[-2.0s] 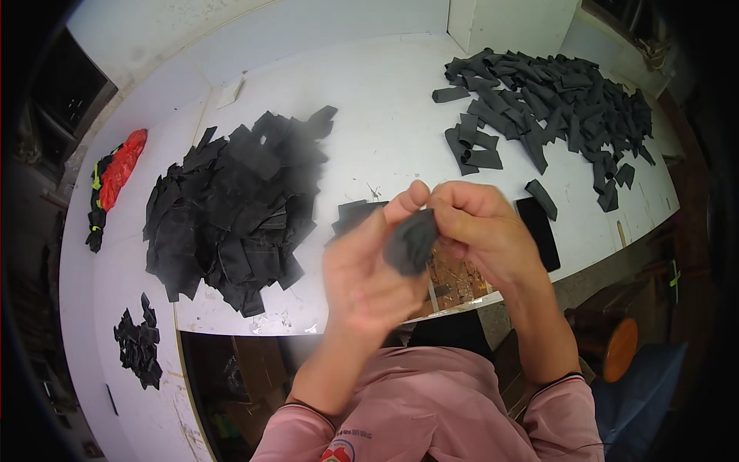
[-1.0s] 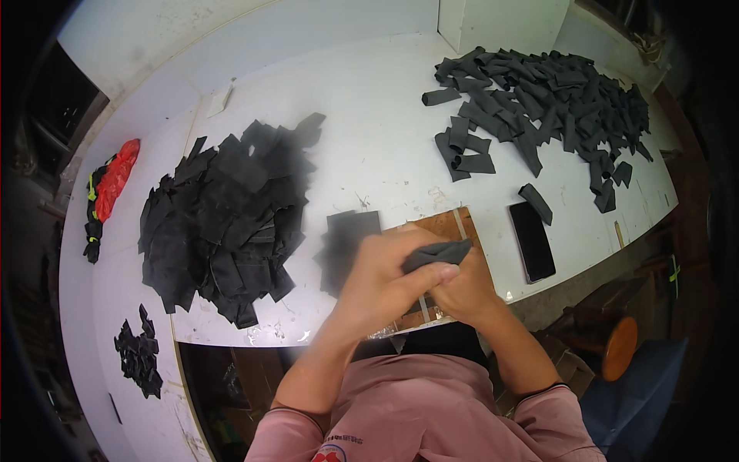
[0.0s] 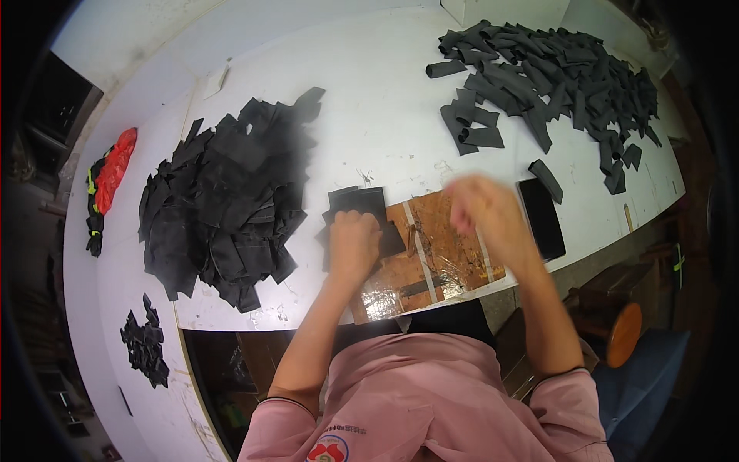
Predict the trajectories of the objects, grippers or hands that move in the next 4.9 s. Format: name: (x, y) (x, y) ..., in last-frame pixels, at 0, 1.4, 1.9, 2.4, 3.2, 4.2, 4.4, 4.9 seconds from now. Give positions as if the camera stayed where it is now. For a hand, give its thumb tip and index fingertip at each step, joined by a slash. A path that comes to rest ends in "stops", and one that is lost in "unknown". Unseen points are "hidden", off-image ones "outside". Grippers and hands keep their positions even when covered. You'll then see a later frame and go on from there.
dark gray sewn fabric piece: (360, 210) (396, 311) (403, 278) (413, 258) (427, 269) (398, 236) (429, 235) (397, 232)
left hand: (370, 234)/(370, 222) (382, 314)/(386, 307) (390, 282)/(387, 277) (395, 276)/(390, 255) (374, 259)/(407, 211) (410, 240)/(411, 219) (439, 251)/(440, 235) (371, 217)/(378, 210)
right hand: (454, 192)/(451, 204) (403, 308)/(411, 295) (407, 281)/(404, 274) (419, 283)/(417, 284) (430, 221)/(437, 239) (412, 257)/(429, 248) (425, 252)/(430, 253) (413, 251)/(432, 250)

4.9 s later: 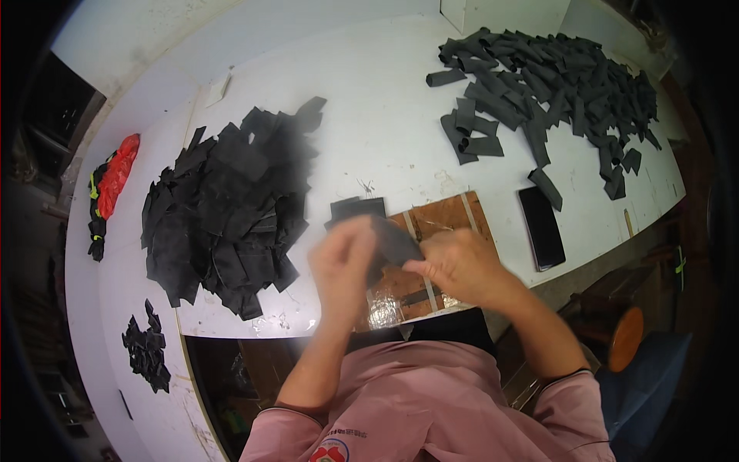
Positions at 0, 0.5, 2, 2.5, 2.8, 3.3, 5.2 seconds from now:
dark gray sewn fabric piece: (395, 244) (518, 134) stops
dark gray sewn fabric piece: (365, 209) (372, 232) (403, 297) (406, 296) (397, 286) (394, 290) (430, 243)
left hand: (368, 232)/(375, 223) (373, 210)/(367, 204) (378, 305)/(382, 303) (397, 308)/(398, 304) (384, 296)/(381, 289) (384, 297)/(379, 275) (443, 255)/(440, 248)
right hand: (409, 264)/(429, 262) (446, 255)/(435, 271) (425, 299)/(418, 293) (402, 323)/(408, 297) (411, 297)/(410, 287) (407, 294)/(409, 301) (421, 258)/(421, 255)

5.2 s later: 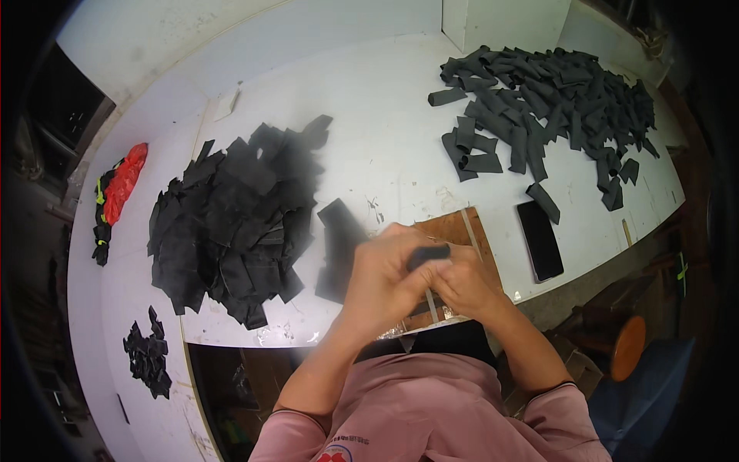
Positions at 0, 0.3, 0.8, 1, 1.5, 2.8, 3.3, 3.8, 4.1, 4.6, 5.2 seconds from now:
dark gray sewn fabric piece: (428, 255) (418, 257) (414, 263) (413, 256) (423, 255) stops
left hand: (440, 266)/(437, 259) (412, 267)/(406, 236) (352, 379)/(336, 358) (295, 441)/(286, 407) (400, 262)/(407, 242) (321, 443)/(351, 426) outside (305, 448)/(314, 452) (289, 439)/(300, 443) (265, 427)/(268, 432) (249, 432)/(259, 437)
right hand: (420, 269)/(420, 267) (404, 273)/(411, 269) (402, 282)/(418, 285) (402, 278)/(426, 285) (402, 280)/(415, 274) (451, 327)/(469, 299) (442, 442)/(429, 408) (415, 448)/(410, 425) (389, 430)/(392, 419) (363, 416)/(363, 408) (351, 449)/(356, 438)

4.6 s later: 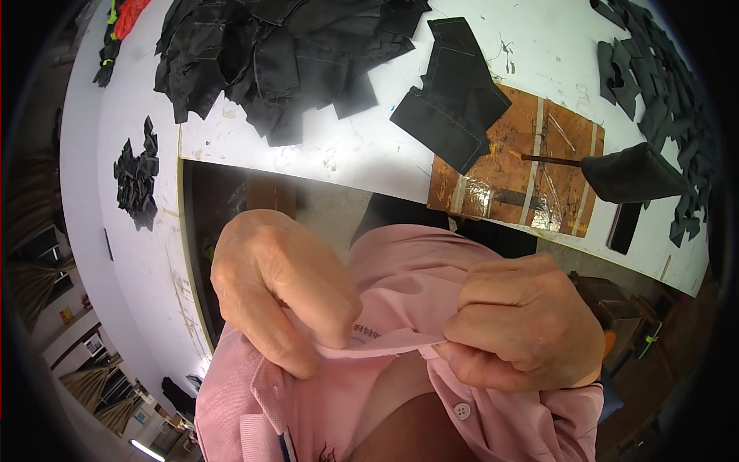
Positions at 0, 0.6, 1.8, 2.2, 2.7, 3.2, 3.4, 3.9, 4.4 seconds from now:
left hand: (303, 358)/(303, 358) (263, 345)/(274, 344) (257, 338)/(269, 342) (209, 391)/(229, 365) (219, 400)/(243, 420) (213, 389)/(224, 395) (213, 392)/(227, 399) (167, 392)/(182, 397) (152, 368)/(163, 368)
right hand: (454, 345)/(467, 340) (437, 406)/(452, 392) (355, 243)/(287, 128) (431, 297)/(395, 252) (431, 259)/(420, 235) (426, 247)/(428, 235) (426, 247)/(428, 236) (432, 242)/(426, 223) (396, 301)/(396, 282)

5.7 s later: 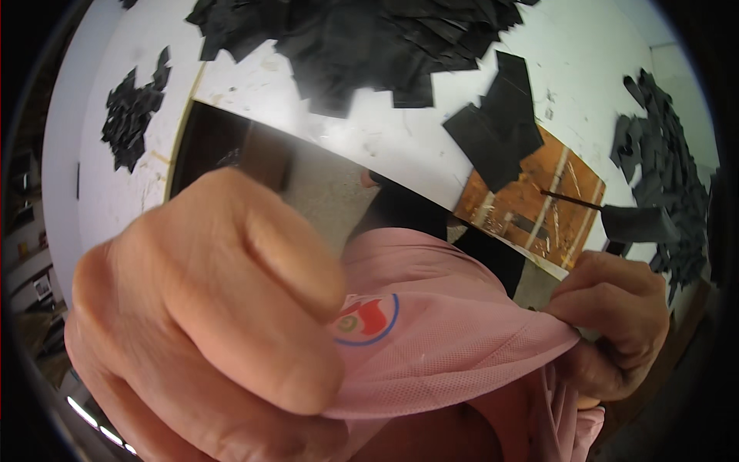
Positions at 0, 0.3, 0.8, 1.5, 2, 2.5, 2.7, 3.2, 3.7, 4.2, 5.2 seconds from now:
left hand: outside/(338, 451) (354, 447)/(318, 443) outside/(410, 455) outside (202, 460)/outside (212, 425)/(229, 428) (235, 405)/(251, 394) (203, 451)/(232, 452) (421, 257)/(428, 218) (468, 330)/(490, 310) (448, 224)/(449, 220)
right hand: (551, 340)/(546, 305) (507, 340)/(502, 320) (480, 273)/(474, 273) (509, 273)/(501, 274) (501, 261)/(498, 261) (501, 261)/(496, 261) (497, 258)/(491, 259) (483, 259)/(485, 252) (483, 261)/(485, 254) (471, 262)/(475, 259) (496, 279)/(498, 271)

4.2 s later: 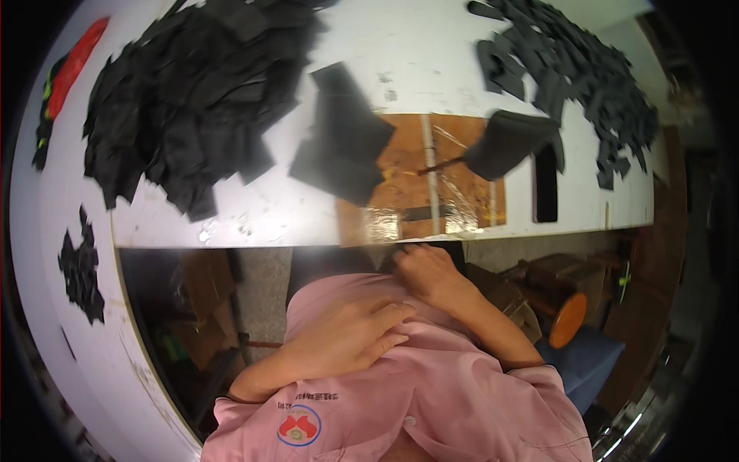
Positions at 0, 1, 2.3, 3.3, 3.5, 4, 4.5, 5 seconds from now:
dark gray sewn fabric piece: (508, 142) (508, 142) (508, 142) (508, 142) (508, 142) (508, 142) (495, 134) hidden
left hand: (405, 343)/(418, 315) (375, 245)/(376, 239) (372, 227)/(375, 211) (367, 225)/(366, 221) (368, 231)/(366, 230) (363, 230)/(363, 218) (499, 134)/(505, 116) (344, 82)/(323, 71)
right hand: (401, 270)/(405, 265) (439, 272)/(438, 263) (377, 318)/(371, 309) (437, 238)/(443, 248) (441, 238)/(444, 246) (444, 258)/(452, 267) (472, 164)/(486, 141) (548, 97)/(537, 90)

